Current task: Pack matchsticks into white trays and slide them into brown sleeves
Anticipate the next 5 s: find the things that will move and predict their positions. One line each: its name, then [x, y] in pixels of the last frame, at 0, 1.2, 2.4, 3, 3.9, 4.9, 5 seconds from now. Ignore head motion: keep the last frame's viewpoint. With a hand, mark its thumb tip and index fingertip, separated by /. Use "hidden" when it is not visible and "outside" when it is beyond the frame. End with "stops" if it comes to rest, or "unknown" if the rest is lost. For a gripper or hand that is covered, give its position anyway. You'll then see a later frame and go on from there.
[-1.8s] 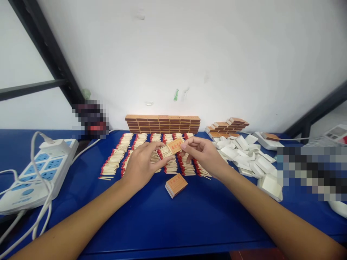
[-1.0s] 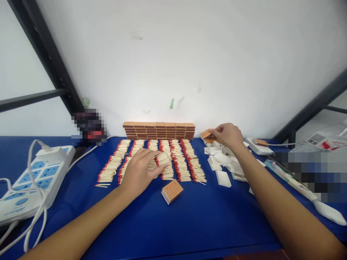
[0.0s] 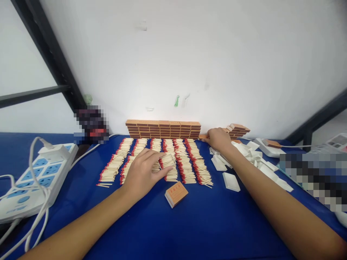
brown matchbox sleeve: [203, 136] [201, 136] [196, 136] stops
white matchbox tray: [167, 161] [167, 161] [167, 162] [167, 161] [168, 161] [155, 185] [155, 184]
long stack of brown sleeves: [163, 129] [161, 129] [155, 129] stops
left hand: [171, 167]/[167, 155] [171, 167]/[168, 156] [171, 167]/[167, 156] [170, 167]/[167, 155] [170, 166]/[167, 154] [156, 143]/[153, 149] [155, 143]/[152, 149]
right hand: [204, 139]/[208, 138] [200, 138]/[206, 139] [199, 140]/[200, 140] [199, 139]/[199, 140] [174, 169]/[165, 156] [160, 187]/[160, 190] [159, 187]/[159, 188]

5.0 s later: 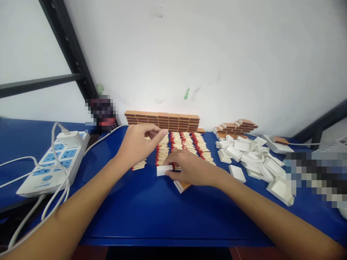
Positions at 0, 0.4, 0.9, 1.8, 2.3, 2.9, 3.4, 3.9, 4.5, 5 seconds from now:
brown matchbox sleeve: [183, 184] [183, 184] [183, 184] [183, 184] [179, 174] [175, 168] [174, 154] [180, 148] [177, 147] [178, 146]
white matchbox tray: [178, 186] [178, 186] [178, 186] [178, 186] [176, 178] hidden hidden hidden hidden [168, 147]
left hand: [167, 131]/[163, 138] [163, 134]/[162, 138] [153, 183]/[169, 138] [166, 187]/[174, 143] [186, 196]/[183, 164] [180, 174]/[170, 174] [184, 170]/[181, 151] [166, 174]/[181, 141] [179, 153]/[173, 147] [178, 153]/[174, 141]
right hand: [168, 173]/[168, 175] [168, 162]/[163, 160] [164, 175]/[161, 168] [206, 167]/[202, 155] [191, 186]/[184, 171] [187, 170]/[185, 169] [187, 158]/[187, 155] [193, 151]/[192, 151] [191, 153]/[188, 156] [184, 151]/[185, 151]

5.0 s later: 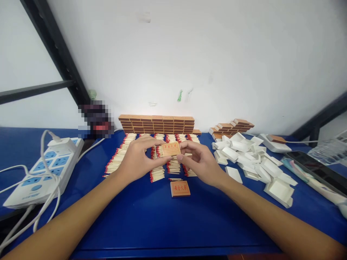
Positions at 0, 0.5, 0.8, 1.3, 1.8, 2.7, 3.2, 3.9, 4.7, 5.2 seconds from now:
brown matchbox sleeve: [171, 149] [199, 126] [208, 130] stops
white matchbox tray: [161, 151] [161, 146] [162, 147] [163, 149] [164, 152] [167, 158] [174, 161] [175, 165] stops
left hand: [171, 157]/[167, 145] [168, 152]/[161, 140] [168, 155]/[161, 142] [167, 155]/[162, 143] [170, 158]/[165, 147] [173, 163]/[170, 149] [175, 165]/[173, 159] [174, 162]/[169, 165] [174, 162]/[169, 171] [175, 164]/[171, 163]
right hand: [176, 155]/[178, 155] [202, 125]/[203, 129] [211, 127]/[214, 129] [210, 135]/[211, 132] [208, 132]/[211, 132] [179, 161]/[174, 162] [179, 165]/[179, 164] [179, 166]/[177, 167] [178, 178]/[172, 163] [179, 173]/[174, 164]

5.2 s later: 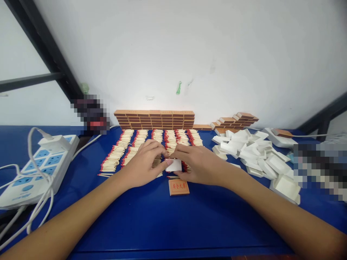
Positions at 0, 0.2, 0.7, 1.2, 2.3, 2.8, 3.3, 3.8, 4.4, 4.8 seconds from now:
white matchbox tray: [173, 165] [174, 165] [176, 156] [182, 147] [182, 146] [199, 131] hidden hidden hidden hidden
brown matchbox sleeve: [179, 187] [179, 187] [179, 187] [179, 187] [179, 187] [179, 187] [179, 187] [184, 192] [172, 155] [182, 148]
white matchbox tray: hidden hidden hidden hidden hidden hidden hidden hidden [164, 159] [170, 155]
left hand: [173, 162]/[169, 161] [176, 178]/[172, 158] [174, 172]/[170, 157] [173, 166]/[172, 164] [177, 180]/[180, 164] [176, 179]/[176, 164] [177, 173]/[176, 166] [183, 197]/[178, 186] [170, 159]/[168, 150] [173, 160]/[169, 148]
right hand: [177, 171]/[171, 162] [179, 171]/[172, 163] [180, 165]/[174, 156] [184, 153]/[182, 146] [183, 153]/[181, 146] [200, 136]/[200, 129] [230, 127]/[237, 127] [199, 159]/[206, 164] [176, 155]/[183, 158] [185, 140]/[191, 151]

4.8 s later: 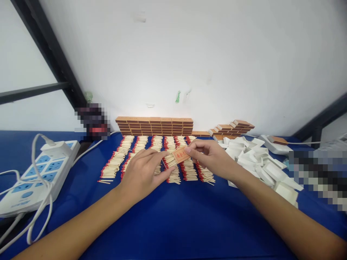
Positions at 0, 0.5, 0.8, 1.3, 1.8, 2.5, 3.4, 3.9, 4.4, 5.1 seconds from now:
brown matchbox sleeve: [182, 155] [182, 151] [181, 151] [185, 148] [185, 150] [198, 130] [197, 130] [196, 131] [196, 131] hidden
white matchbox tray: [170, 161] [169, 159] [169, 159] [173, 156] [173, 158] [173, 161] [174, 161] [184, 198] [180, 195] [180, 195]
bunch of red-tipped matchsticks: [170, 160] [170, 158] [170, 158] [174, 154] [173, 157] [173, 160] [174, 161] [184, 198] [180, 194] [180, 194]
left hand: [172, 166]/[168, 154] [171, 164]/[166, 153] [171, 164]/[166, 153] [169, 163]/[165, 154] [170, 163]/[165, 154] [172, 167]/[168, 157] [172, 168]/[168, 159] [179, 207]/[175, 199] [178, 193]/[177, 181] [133, 132]/[119, 125]
right hand: [184, 147]/[190, 157] [191, 144]/[196, 151] [187, 147]/[190, 154] [188, 145]/[193, 153] [189, 146]/[193, 154] [200, 130]/[204, 136] [197, 131]/[202, 134] [197, 133]/[201, 133] [190, 133]/[201, 133] [189, 130]/[195, 131]

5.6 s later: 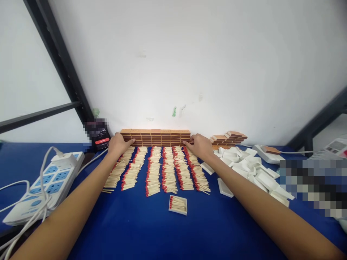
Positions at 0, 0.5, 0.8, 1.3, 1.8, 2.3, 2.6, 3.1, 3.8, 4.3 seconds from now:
white matchbox tray: [178, 205] [178, 205] [178, 205] [178, 205] [178, 205] [168, 206] [144, 209] [126, 194] [130, 186] [143, 165]
bunch of red-tipped matchsticks: [178, 204] [178, 204] [178, 204] [178, 204] [178, 204] [168, 206] [144, 208] hidden hidden hidden
left hand: [134, 140]/[123, 138] [136, 136]/[123, 136] [137, 135]/[124, 135] [135, 134]/[123, 135] [152, 164]/[152, 161] [149, 167]/[147, 167] [133, 207]/[135, 192] [121, 203]/[127, 194] [125, 189]/[127, 172] [131, 193]/[128, 161]
right hand: [185, 141]/[191, 144] [186, 138]/[192, 139] [186, 136]/[192, 140] [189, 134]/[194, 135] [180, 227]/[180, 201] [170, 217]/[169, 205] [144, 220]/[146, 205] [124, 197]/[129, 197] [131, 193]/[132, 182] [143, 172]/[145, 163]

